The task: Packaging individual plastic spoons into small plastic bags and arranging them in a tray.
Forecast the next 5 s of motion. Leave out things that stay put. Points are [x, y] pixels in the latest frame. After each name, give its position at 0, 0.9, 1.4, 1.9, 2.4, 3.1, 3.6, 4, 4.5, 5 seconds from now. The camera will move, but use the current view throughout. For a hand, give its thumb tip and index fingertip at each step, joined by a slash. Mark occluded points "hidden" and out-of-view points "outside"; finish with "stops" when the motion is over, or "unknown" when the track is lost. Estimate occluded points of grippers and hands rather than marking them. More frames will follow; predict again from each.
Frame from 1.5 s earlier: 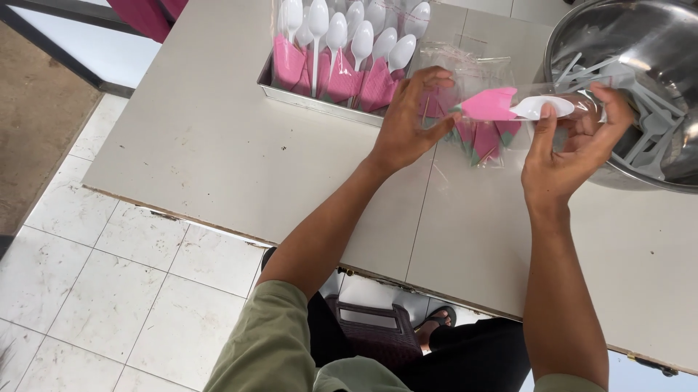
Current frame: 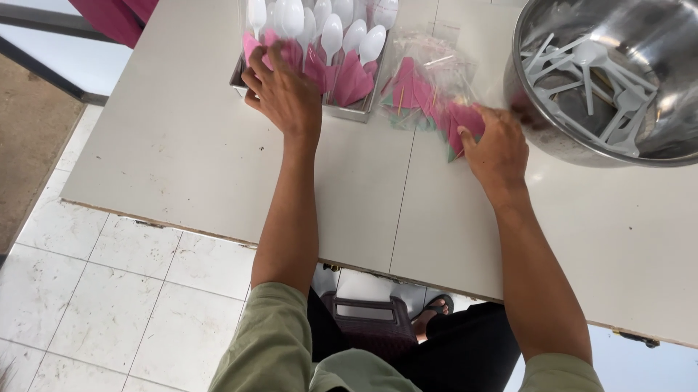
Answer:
clear plastic bag with pink napkin: [462, 114] [438, 97] [417, 109] [415, 115] [431, 104] [415, 120] [411, 125] [412, 134] [444, 108] [446, 97]
left hand: [287, 81]/[283, 48] [422, 96]/[426, 87] [417, 85]/[422, 87] [414, 87]/[404, 92] [421, 92]/[412, 85] [417, 92]/[419, 90] [424, 101]/[425, 93] [430, 119]/[431, 109] [429, 120]/[430, 105] [410, 90]/[402, 81]
right hand: [464, 127]/[475, 106] [452, 114]/[452, 110] [427, 122]/[442, 97] [429, 124]/[425, 113] [447, 114]/[447, 98] [429, 123]/[452, 101] [438, 115]/[458, 101] [435, 113]/[440, 89] [474, 99]/[471, 93] [465, 101]/[467, 98]

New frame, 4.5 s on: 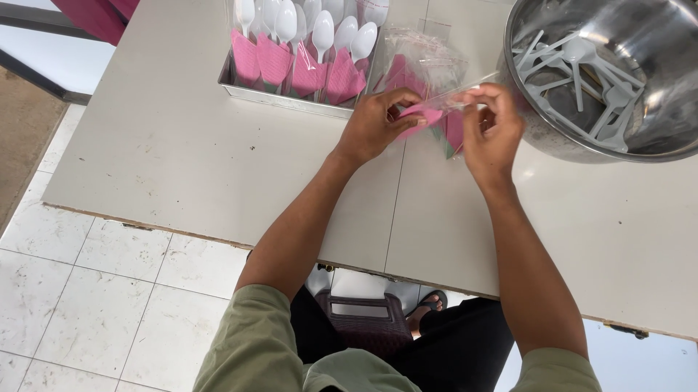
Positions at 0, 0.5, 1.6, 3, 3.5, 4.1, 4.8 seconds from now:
clear plastic bag with pink napkin: [438, 107] [440, 95] [406, 82] [407, 81] [408, 82] [401, 72] [413, 73]
white plastic spoon: hidden hidden hidden hidden [590, 77] [618, 19] [471, 41]
left hand: [424, 119]/[425, 104] [404, 89]/[396, 80] [388, 65]/[362, 39] [381, 61]/[364, 52] [378, 61]/[362, 53] [360, 54]/[363, 73] [380, 63]/[405, 80]
right hand: [469, 98]/[466, 92] [460, 99]/[461, 97] [437, 115]/[434, 95] [582, 97]/[571, 92] [553, 104]/[579, 108] [605, 39]/[609, 42] [440, 56]/[444, 41]

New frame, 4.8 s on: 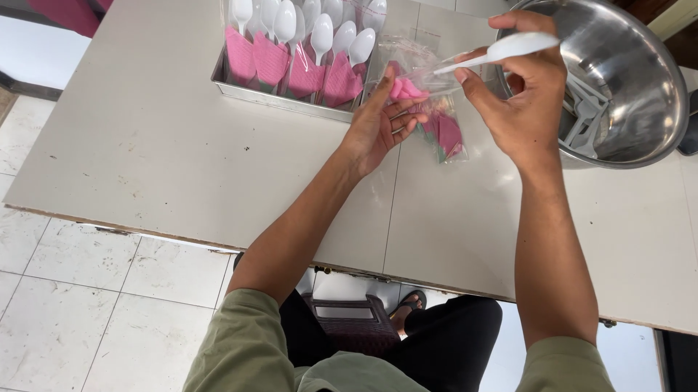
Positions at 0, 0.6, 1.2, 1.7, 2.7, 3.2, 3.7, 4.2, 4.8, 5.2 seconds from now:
clear plastic bag with pink napkin: [425, 81] [432, 87] [434, 90] [469, 86] [308, 42] [309, 44] [314, 58] stops
white plastic spoon: [493, 54] [454, 74] [426, 92] [466, 88] [310, 27] [311, 29] [319, 45] stops
clear plastic bag with pink napkin: hidden hidden hidden [453, 128] [452, 122] [461, 111] [432, 117] [411, 125] [428, 113] [414, 110]
left hand: [391, 69]/[410, 87] [396, 77]/[409, 91] [398, 76]/[414, 86] [425, 109]/[423, 82] [306, 62]/[297, 52] [316, 71]/[300, 60] [413, 92]/[418, 90] [410, 91]/[410, 91] [410, 92]/[417, 74] [402, 81]/[415, 81]
right hand: [455, 67]/[460, 52] [467, 62]/[459, 43] [429, 109]/[460, 66] [470, 102]/[471, 110] [442, 139]/[468, 107] [456, 121]/[462, 103] [426, 130]/[435, 132] [411, 146]/[415, 146] [432, 126]/[426, 98] [422, 124]/[433, 104]

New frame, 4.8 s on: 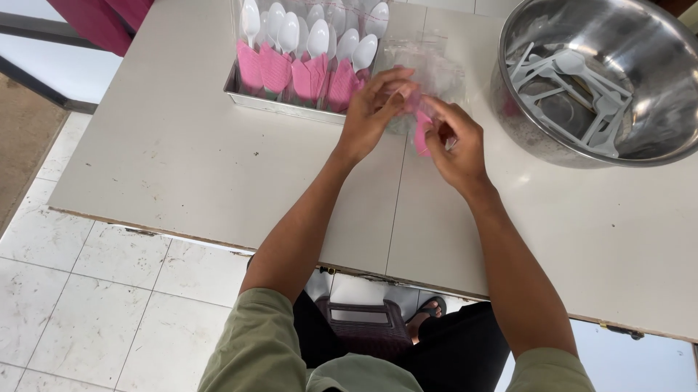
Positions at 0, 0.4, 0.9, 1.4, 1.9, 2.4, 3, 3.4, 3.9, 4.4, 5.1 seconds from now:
clear plastic bag with pink napkin: [423, 114] [409, 113] [401, 130] [400, 140] [431, 104] [435, 82] [400, 92] [392, 86] [390, 78] [391, 79] [386, 72]
left hand: [404, 95]/[412, 77] [397, 85]/[411, 84] [414, 105]/[405, 105] [428, 133]/[427, 118] [404, 100]/[398, 85] [380, 73]/[366, 55] [384, 75]/[357, 35] [372, 70]/[354, 45] [359, 62]/[345, 51] [360, 62]/[346, 52] [351, 59]/[345, 57]
right hand: [428, 127]/[420, 100] [418, 126]/[428, 106] [427, 118]/[434, 107] [438, 113]/[435, 111] [459, 103]/[460, 96] [453, 108]/[444, 91] [417, 129]/[409, 113] [421, 125]/[419, 111] [467, 108]/[457, 102] [532, 86]/[515, 78] [599, 2]/outside

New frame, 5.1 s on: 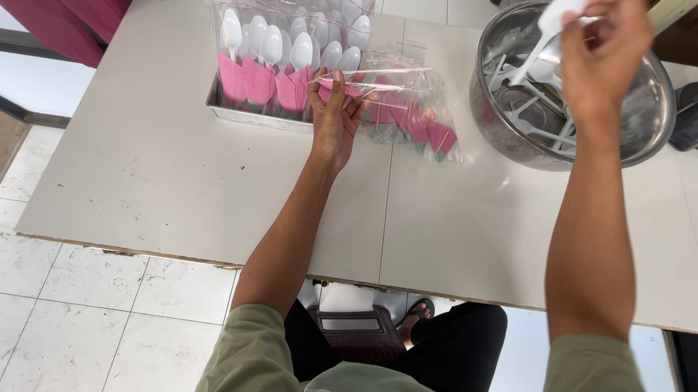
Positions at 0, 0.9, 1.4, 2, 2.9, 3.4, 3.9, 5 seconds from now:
clear plastic bag with pink napkin: [371, 85] [357, 95] [408, 104] [430, 126] [327, 84] [331, 95] [346, 93] [346, 93]
white plastic spoon: [542, 41] [375, 103] [416, 107] [432, 124] [327, 68] [337, 81] [353, 80] [353, 80]
left hand: [336, 74]/[329, 71] [340, 76]/[340, 88] [369, 88]/[366, 84] [400, 127]/[406, 104] [309, 94]/[303, 68] [328, 102]/[282, 57] [330, 95]/[286, 47] [330, 82]/[295, 46]
right hand: [567, 18]/[577, 12] [420, 100]/[415, 91] [450, 106]/[445, 96] [470, 107]/[461, 95] [412, 135]/[403, 118] [346, 168]/[341, 130] [350, 169]/[344, 130] [429, 131]/[443, 110]

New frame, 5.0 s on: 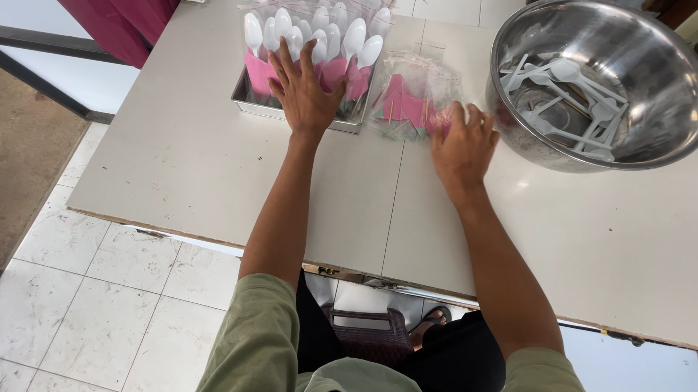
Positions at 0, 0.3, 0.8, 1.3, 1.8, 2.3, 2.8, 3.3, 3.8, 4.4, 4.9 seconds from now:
clear plastic bag with pink napkin: [447, 114] [453, 114] [442, 110] [415, 108] [410, 121] [412, 122] [412, 116] [399, 122] [397, 132] [405, 133] [428, 99]
left hand: [344, 79]/[312, 44] [350, 70]/[326, 40] [423, 117]/[429, 107] [407, 88]/[407, 78] [400, 93]/[405, 94] [407, 94]/[406, 86] [416, 97]/[419, 84] [400, 86]/[400, 84] [418, 110]/[408, 118] [425, 127]/[420, 111] [406, 98]/[404, 94]
right hand: [439, 128]/[453, 106] [445, 135]/[457, 120] [457, 133]/[460, 111] [426, 117]/[422, 97] [414, 124]/[428, 96] [417, 121]/[421, 104] [407, 125]/[408, 105] [402, 131]/[406, 125] [427, 111]/[429, 112] [437, 105]/[436, 105] [449, 98]/[451, 96]

